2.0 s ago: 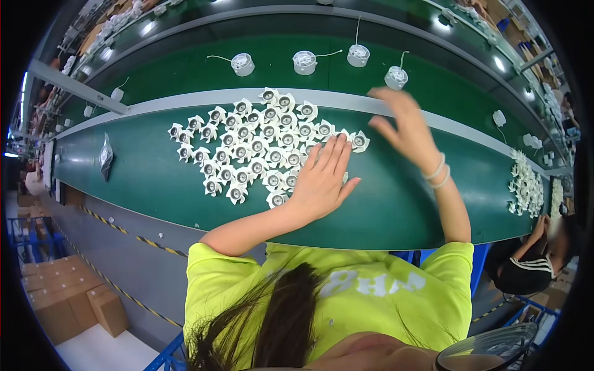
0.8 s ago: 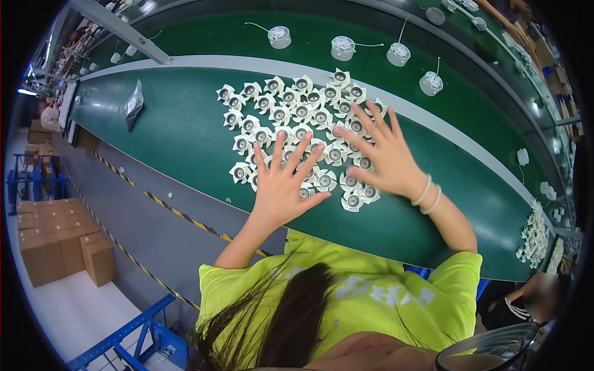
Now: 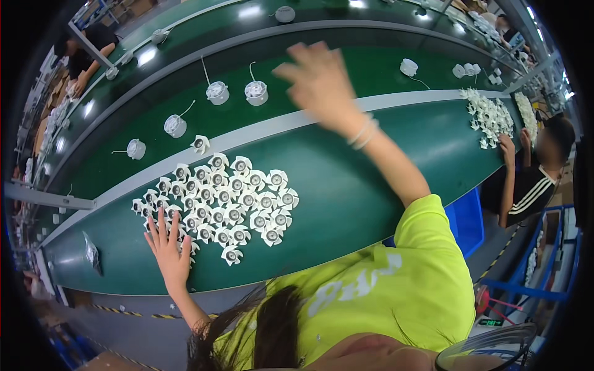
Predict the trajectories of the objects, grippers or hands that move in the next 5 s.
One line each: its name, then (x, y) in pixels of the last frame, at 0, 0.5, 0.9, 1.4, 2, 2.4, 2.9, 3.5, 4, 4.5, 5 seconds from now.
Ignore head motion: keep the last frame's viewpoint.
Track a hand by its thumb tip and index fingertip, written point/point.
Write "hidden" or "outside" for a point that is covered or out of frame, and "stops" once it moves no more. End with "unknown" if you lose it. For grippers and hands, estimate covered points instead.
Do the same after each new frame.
white round fan housing with wire: (408, 67) (395, 61) (310, 150) (304, 157) (316, 45) stops
white round fan housing with wire: (459, 70) (459, 70) (459, 70) (459, 70) (459, 70) (445, 71) (409, 48) (326, 142) (333, 136) (366, 75) (334, 71)
white round fan housing with wire: hidden hidden hidden hidden (453, 67) (453, 67) (453, 67) (453, 67) (453, 67) (453, 67) (436, 65)
white fan impeller: (200, 144) (200, 144) (200, 144) (226, 140) hidden hidden hidden hidden hidden hidden hidden
left hand: (189, 236)/(178, 212) (312, 203)/(306, 179) (295, 195)/(292, 172) (224, 155)/(224, 147) (319, 183)/(312, 152) (311, 165)/(305, 143) (315, 170)/(308, 158) (317, 178)/(309, 168) (311, 182)/(308, 171) unknown
right hand: (299, 86)/(284, 69) (398, 68)/(391, 53) (322, 161)/(322, 139) (319, 167)/(304, 142) (351, 93)/(348, 80) (435, 80)/(439, 69) (406, 60)/(416, 49) (326, 137)/(318, 129) (327, 162)/(315, 135) (357, 91)/(354, 71) (427, 73)/(433, 63)

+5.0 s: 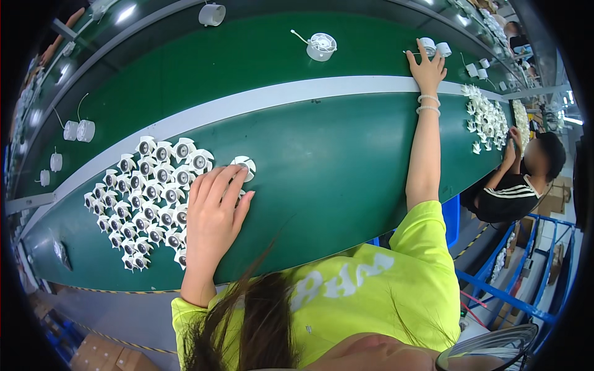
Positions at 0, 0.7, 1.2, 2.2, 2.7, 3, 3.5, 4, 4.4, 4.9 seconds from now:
white round fan housing with wire: (426, 46) (277, 71) (250, 77) (286, 81) (282, 48) stops
white round fan housing with wire: (444, 49) (444, 49) (444, 49) (444, 49) (392, 39) (384, 35) (253, 170) (269, 124) (332, 48) (332, 48)
white round fan housing with wire: hidden hidden hidden (443, 64) (443, 64) (443, 64) (443, 64) (443, 64) (421, 54) (349, 37)
white fan impeller: (242, 168) (266, 163) (265, 162) hidden hidden hidden hidden hidden hidden hidden
white fan impeller: hidden hidden hidden (241, 182) (248, 176) (255, 169) hidden hidden hidden hidden
white fan impeller: hidden hidden hidden hidden hidden hidden (216, 179) (211, 182) (236, 159) (267, 163)
left hand: (247, 193)/(243, 172) (261, 195)/(261, 163) (258, 190)/(257, 167) (243, 191)/(241, 187) (248, 192)/(246, 178) (251, 190)/(250, 171) (217, 174)/(204, 157) (215, 179)/(203, 161) (241, 187)/(236, 161) (244, 184)/(240, 167)
right hand: (413, 53)/(423, 43) (312, 71)/(309, 53) (253, 92)/(237, 66) (295, 94)/(291, 61) (382, 48)/(383, 40) (378, 43)/(381, 31) (268, 183)/(237, 174) (276, 132)/(254, 112) (410, 55)/(415, 43) (351, 48)/(355, 24)

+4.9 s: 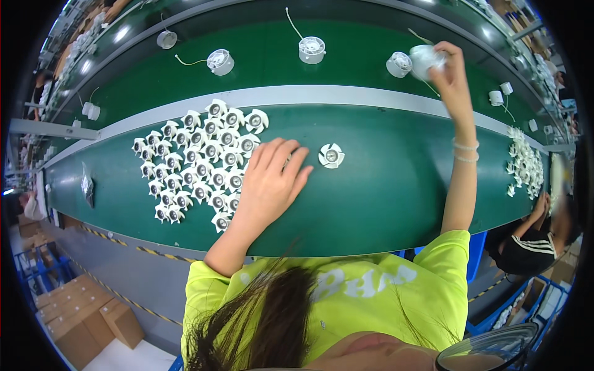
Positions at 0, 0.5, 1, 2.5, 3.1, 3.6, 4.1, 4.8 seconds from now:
white round fan housing with wire: (427, 61) (326, 160) (333, 154) (409, 59) stops
white round fan housing with wire: (496, 97) (496, 97) (496, 97) (340, 155) (458, 68) stops
white round fan housing with wire: (507, 88) (507, 88) (507, 88) (507, 88) (507, 88) (483, 61) (368, 119) (322, 136)
white fan impeller: hidden hidden hidden (281, 128) hidden hidden (322, 140) hidden
left hand: (305, 170)/(306, 153) (294, 163)/(289, 160) (295, 166)/(290, 163) (293, 160)/(287, 128) unknown
right hand: (425, 70)/(431, 49) (339, 181)/(337, 154) (335, 172)/(321, 138) (345, 173)/(332, 147) (465, 80)/(472, 72) (481, 70)/(478, 62) (391, 124)/(374, 118) (343, 151)/(325, 131)

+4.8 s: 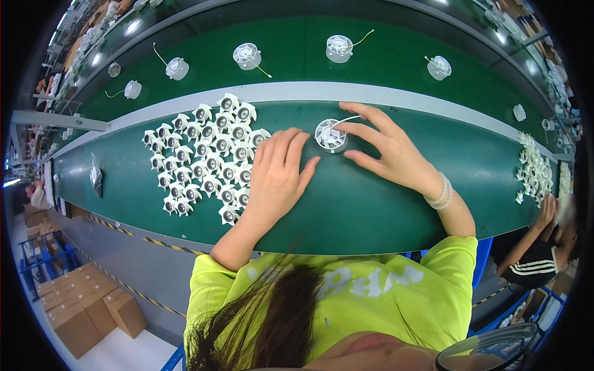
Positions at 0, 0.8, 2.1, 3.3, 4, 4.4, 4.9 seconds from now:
white round fan housing with wire: (439, 67) (439, 67) (399, 57) (276, 45) stops
white round fan housing with wire: (331, 135) (347, 115) (309, 35) stops
white round fan housing with wire: (519, 112) (519, 112) (519, 112) (361, 118) (332, 147) (329, 153) (330, 166)
white fan impeller: hidden hidden (317, 151) (333, 147) hidden hidden hidden
white fan impeller: hidden hidden hidden (284, 126) (299, 137) stops
left hand: (312, 159)/(305, 138) (288, 146)/(280, 139) (330, 179)/(331, 170) (301, 150)/(292, 127) (305, 153)/(305, 137) (309, 159)/(311, 141) (322, 179)/(327, 152)
right hand: (352, 151)/(335, 131) (353, 135)/(351, 104) (397, 64)/(397, 44) (360, 118)/(355, 88) (340, 163)/(325, 133) (334, 163)/(321, 136) (333, 159)/(321, 161)

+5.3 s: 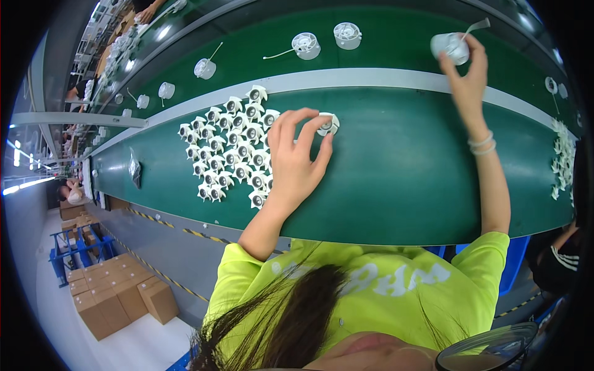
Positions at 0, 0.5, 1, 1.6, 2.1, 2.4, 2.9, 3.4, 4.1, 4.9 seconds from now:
white round fan housing with wire: hidden hidden (463, 63) (463, 63) (463, 63) (463, 63) (463, 63) (463, 63) (473, 31) (333, 80)
pile of white fan impellers: (227, 147) (233, 150) (238, 153) (247, 152) (247, 151) (261, 143) (276, 146) (283, 145) (268, 144) (274, 148)
white fan impeller: (327, 124) (334, 143) hidden hidden hidden hidden hidden hidden hidden hidden
left hand: (328, 138)/(326, 120) (290, 181)/(277, 155) (312, 202)/(291, 164) (339, 188)/(297, 153) (248, 171)/(211, 153) (238, 162)/(200, 155) (266, 170)/(226, 151) (231, 158)/(219, 132) (353, 172)/(355, 132) (321, 142)/(312, 103)
right hand: (440, 56)/(456, 34) (421, 82)/(414, 62) (279, 151)/(258, 118) (294, 148)/(272, 126) (228, 143)/(207, 129) (202, 152)/(186, 142) (237, 147)/(221, 132) (321, 63)/(305, 39) (468, 37)/(480, 31) (366, 108)/(355, 74)

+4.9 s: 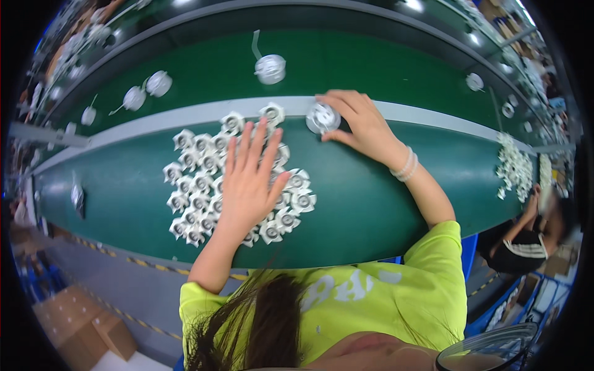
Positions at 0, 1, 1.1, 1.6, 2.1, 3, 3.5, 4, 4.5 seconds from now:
white round fan housing with wire: (323, 117) (280, 72) stops
white round fan housing with wire: (474, 82) (448, 67) (420, 57) (318, 144) (358, 95) (407, 72) stops
handful of white fan impellers: hidden hidden hidden hidden hidden (511, 147) (508, 146) (507, 144) (491, 162)
left hand: (287, 172)/(280, 133) (299, 176)/(309, 145) (299, 179)/(311, 151) (292, 177)/(300, 160) (292, 193)/(300, 179) (285, 184)/(301, 169) (278, 185)/(292, 172) (285, 190)/(296, 172) (316, 188)/(329, 169)
right hand: (328, 137)/(321, 105) (437, 73)/(449, 67) (415, 65)/(429, 51) (335, 139)/(321, 127) (353, 110)/(344, 81) (492, 144)/(492, 137) (510, 158)/(516, 158) (498, 127)/(504, 131) (483, 151)/(488, 148)

